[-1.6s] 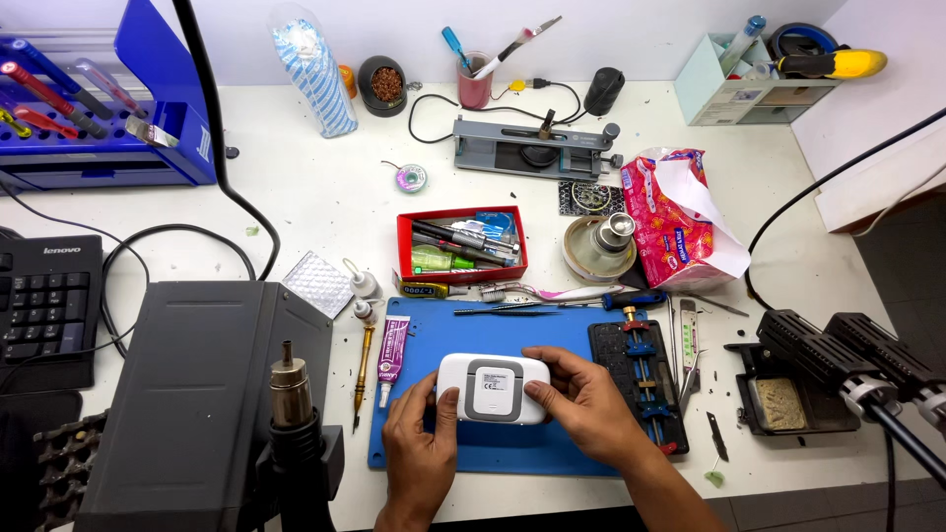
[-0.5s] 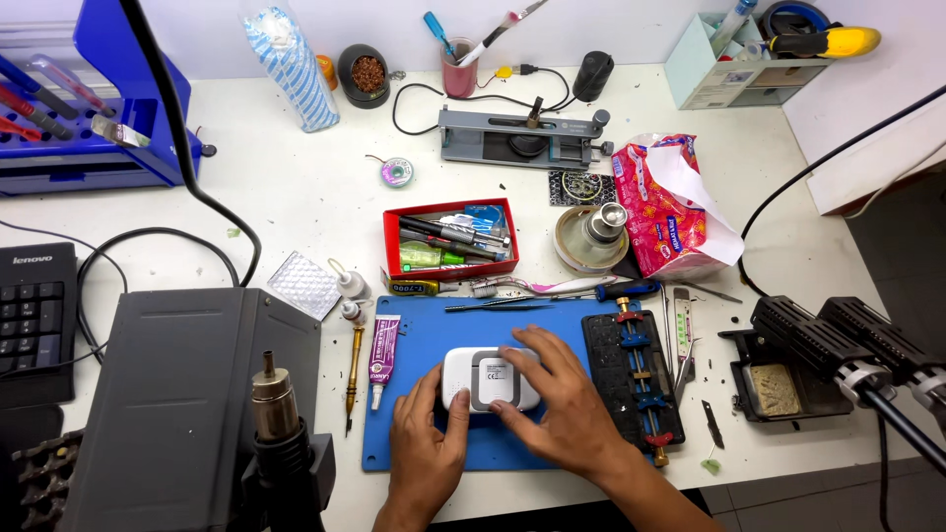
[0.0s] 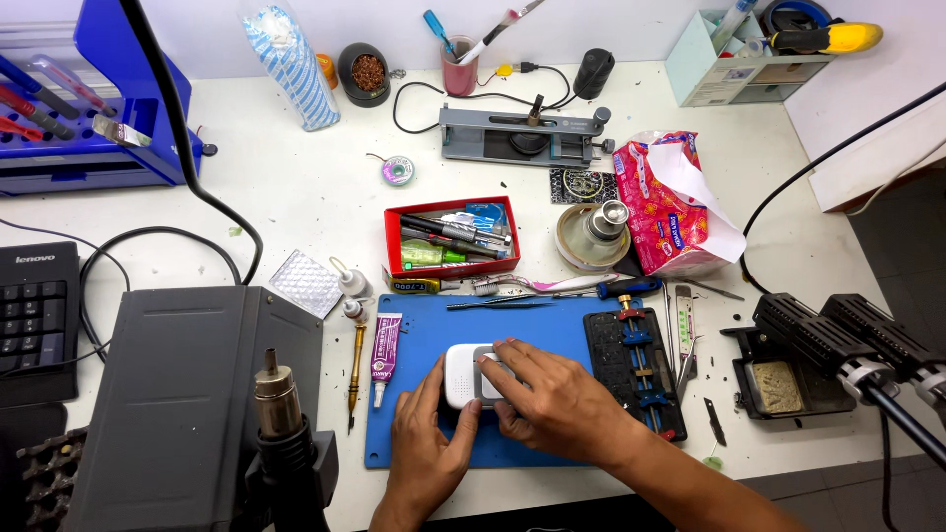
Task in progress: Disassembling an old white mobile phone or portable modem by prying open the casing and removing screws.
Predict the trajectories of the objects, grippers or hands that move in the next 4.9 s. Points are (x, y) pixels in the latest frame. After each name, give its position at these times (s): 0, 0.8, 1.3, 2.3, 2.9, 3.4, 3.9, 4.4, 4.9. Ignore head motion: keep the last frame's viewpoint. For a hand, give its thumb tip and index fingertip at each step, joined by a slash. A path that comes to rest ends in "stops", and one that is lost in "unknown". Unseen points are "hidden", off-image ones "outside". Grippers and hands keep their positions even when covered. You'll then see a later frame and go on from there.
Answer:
white portable modem with grey kickstand: (488, 377) (494, 377) (494, 372) (537, 372) (533, 375) (536, 382) (527, 383) (515, 386) (517, 390)
left hand: (472, 401)/(447, 354) (474, 402)/(446, 355) (473, 398)/(440, 349) (529, 413)/(526, 383) (530, 418)/(525, 382) (518, 409)/(522, 394) (523, 421)/(501, 384) (504, 405)/(493, 372) (503, 414)/(493, 379)
right hand: (505, 396)/(483, 362) (499, 399)/(503, 353) (514, 417)/(500, 340) (556, 410)/(538, 325) (552, 418)/(536, 332) (562, 398)/(556, 325) (561, 390)/(550, 328) (541, 396)/(537, 342) (536, 411)/(530, 351)

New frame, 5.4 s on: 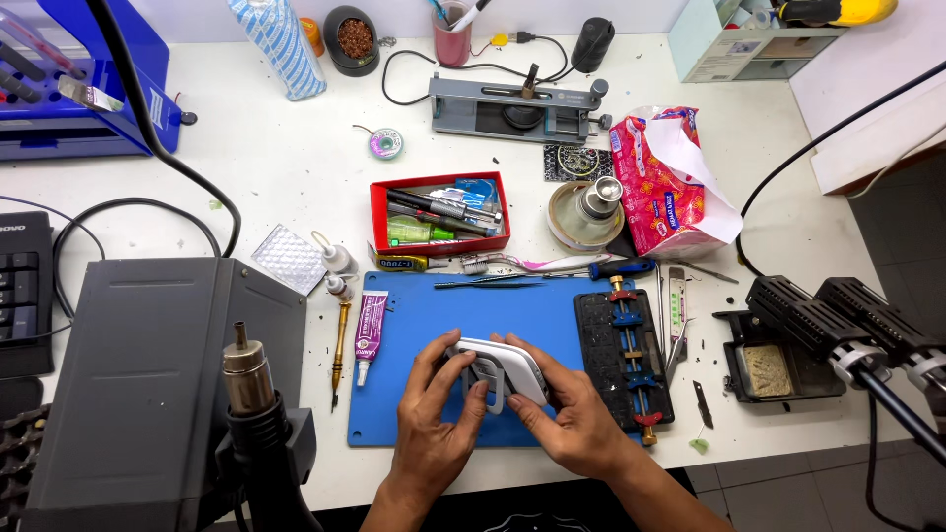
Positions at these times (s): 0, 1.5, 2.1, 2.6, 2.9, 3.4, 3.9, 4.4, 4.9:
white portable modem with grey kickstand: (498, 369) (502, 345) (502, 353) (485, 347) (483, 348) (473, 346) (463, 347) (466, 352) (461, 355)
left hand: (481, 386)/(476, 355) (457, 359)/(447, 307) (464, 357)/(452, 308) (441, 342)/(439, 308) (429, 339)/(439, 313) (463, 354)/(422, 301) (468, 361)/(415, 300) (478, 374)/(429, 309) (469, 388)/(399, 326)
right hand: (509, 402)/(504, 338) (539, 330)/(521, 310) (534, 332)/(506, 329) (542, 343)/(497, 329) (510, 385)/(503, 327) (502, 392)/(489, 345) (507, 398)/(493, 376) (511, 394)/(498, 371) (512, 377)/(508, 344)

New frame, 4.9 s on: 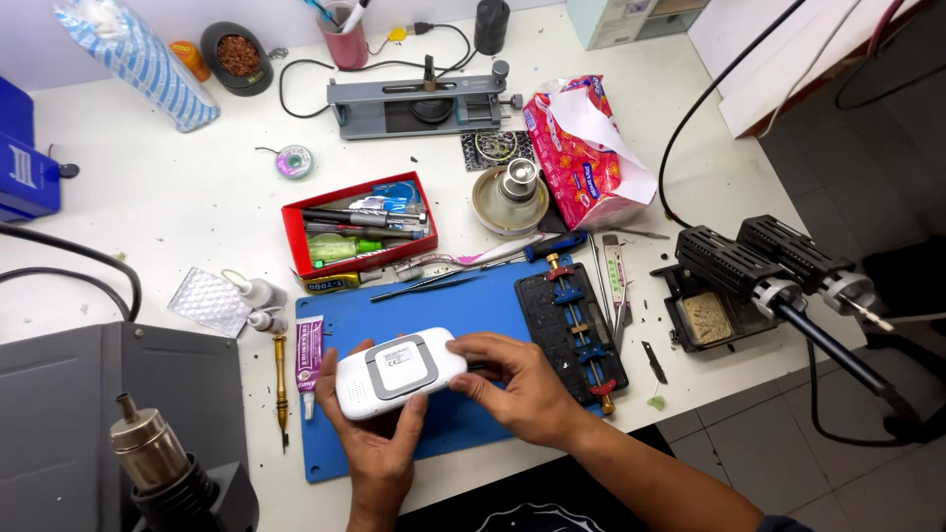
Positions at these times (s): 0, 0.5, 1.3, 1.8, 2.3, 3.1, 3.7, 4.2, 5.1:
white portable modem with grey kickstand: (401, 371) (455, 351) (536, 309) (528, 312) (496, 315) (427, 355) (425, 361) (427, 366) (445, 368)
flat metal pry tool with green markings: (615, 270) (615, 270) (615, 270) (596, 262) (625, 243) (508, 283) (493, 278) (487, 312) (489, 281)
left hand: (414, 402)/(331, 355) (486, 383)/(428, 313) (561, 338)/(519, 269) (555, 336)/(506, 270) (523, 334)/(472, 277) (465, 371)/(399, 317) (462, 377)/(386, 323) (464, 383)/(394, 324) (468, 386)/(417, 329)
right hand: (455, 383)/(448, 349) (500, 322)/(498, 313) (613, 297)/(610, 264) (606, 281)/(605, 260) (625, 251)/(627, 247) (475, 324)/(479, 311) (464, 320)/(469, 315) (473, 336)/(474, 337) (472, 319)/(466, 316)

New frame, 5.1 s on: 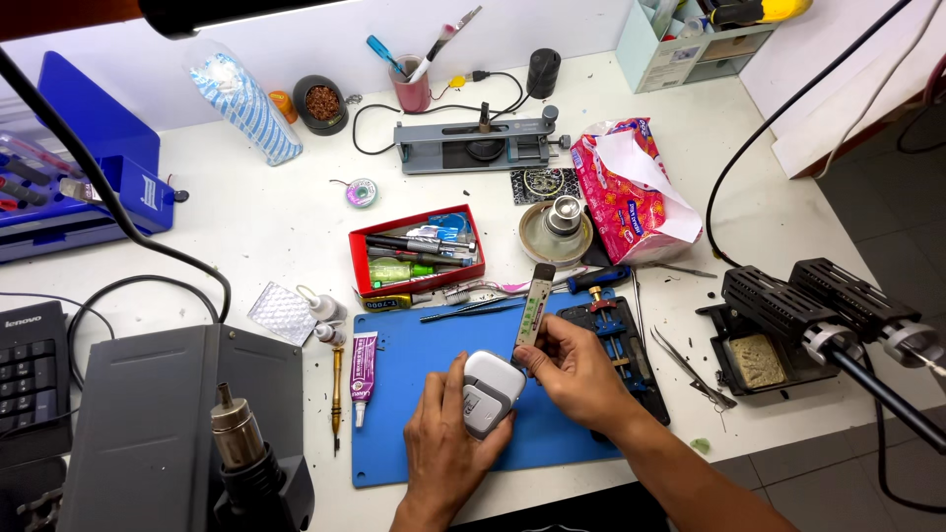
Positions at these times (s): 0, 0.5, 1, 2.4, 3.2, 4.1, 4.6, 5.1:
white portable modem with grey kickstand: (488, 393) (486, 399) (493, 397) (491, 399) (486, 386) (458, 380) stops
flat metal pry tool with green markings: (534, 312) (533, 346) (535, 322) (503, 336) (552, 324) (542, 337) (531, 344) (534, 341)
left hand: (509, 412)/(464, 353) (509, 420)/(465, 358) (507, 419)/(466, 361) (510, 422)/(472, 362) (487, 397)/(472, 373) (469, 362)/(441, 334) (464, 359)/(439, 339) (475, 364)/(445, 340)
right hand: (516, 347)/(510, 344) (518, 368)/(518, 369) (518, 359)/(516, 361) (515, 368)/(518, 375) (535, 350)/(530, 351) (508, 368)/(512, 354) (498, 377)/(501, 362) (500, 376)/(503, 368)

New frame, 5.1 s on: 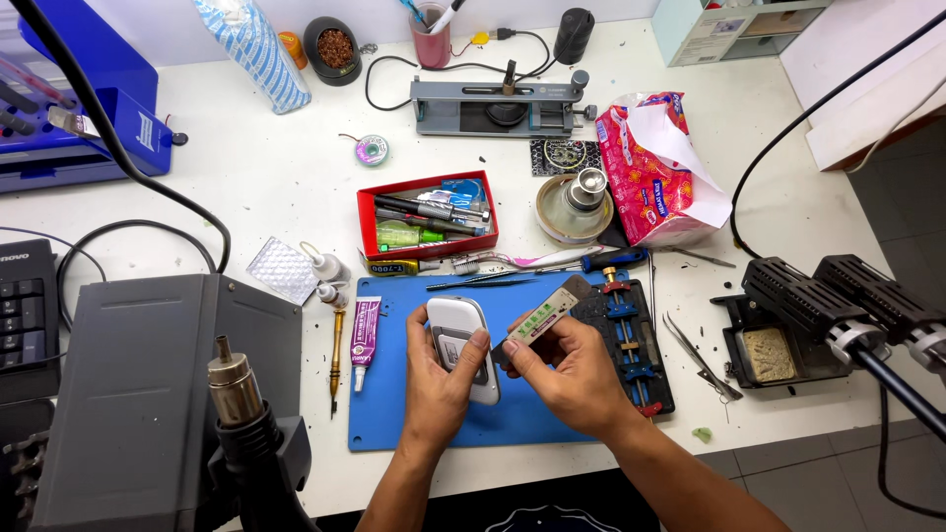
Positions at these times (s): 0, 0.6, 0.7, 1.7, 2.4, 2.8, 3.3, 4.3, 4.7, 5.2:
white portable modem with grey kickstand: (461, 350) (464, 346) (450, 344) (442, 347) (451, 346) (452, 346) (452, 343) (435, 340) (444, 347) (447, 345)
flat metal pry tool with green markings: (544, 315) (537, 316) (545, 318) (488, 345) (490, 354) (490, 353) (483, 378) hidden hidden hidden
left hand: (482, 334)/(451, 307) (477, 331)/(452, 304) (459, 324)/(439, 298) (461, 332)/(415, 292) (475, 336)/(423, 294) (475, 335)/(426, 293) (471, 331)/(424, 292) (459, 325)/(416, 299) (463, 328)/(418, 300) (467, 332)/(424, 304)
right hand: (506, 348)/(509, 340) (510, 346)/(501, 347) (523, 344)/(510, 324) (485, 349)/(497, 375) (490, 360)/(506, 383) (493, 355)/(500, 387) (484, 373)/(495, 405) (478, 383)/(483, 413) (491, 390)/(492, 407) (486, 394)/(484, 411)

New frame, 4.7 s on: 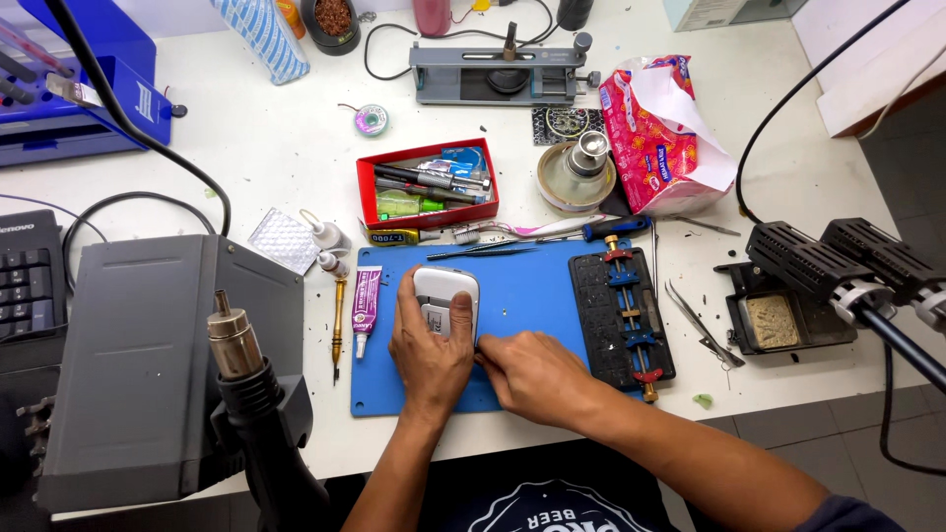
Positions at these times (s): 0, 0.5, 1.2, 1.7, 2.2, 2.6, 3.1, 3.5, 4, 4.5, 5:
white portable modem with grey kickstand: (445, 312) (448, 310) (445, 310) (445, 311) (432, 316) (438, 311) (437, 313) (440, 317) (446, 309) (460, 310) (475, 317)
flat metal pry tool with green markings: hidden hidden hidden hidden (488, 356) (495, 319) (483, 306) (484, 298) (488, 286) (500, 284) hidden
left hand: (463, 292)/(419, 267) (468, 296)/(425, 270) (464, 296)/(421, 269) (458, 306)/(420, 273) (424, 295)/(407, 266) (429, 285)/(409, 260) (433, 283)/(409, 263) (446, 289)/(412, 263) (464, 294)/(413, 271) (487, 310)/(432, 275) (505, 321)/(446, 278)
right hand: (493, 356)/(494, 373) (488, 360)/(485, 378) (487, 358)/(494, 382) (472, 370)/(486, 395) (475, 356)/(480, 378) (489, 323)/(485, 344) (481, 307)/(472, 329) (484, 293)/(473, 319) (493, 281)/(479, 299) (499, 274)/(494, 307) (511, 278)/(522, 306)

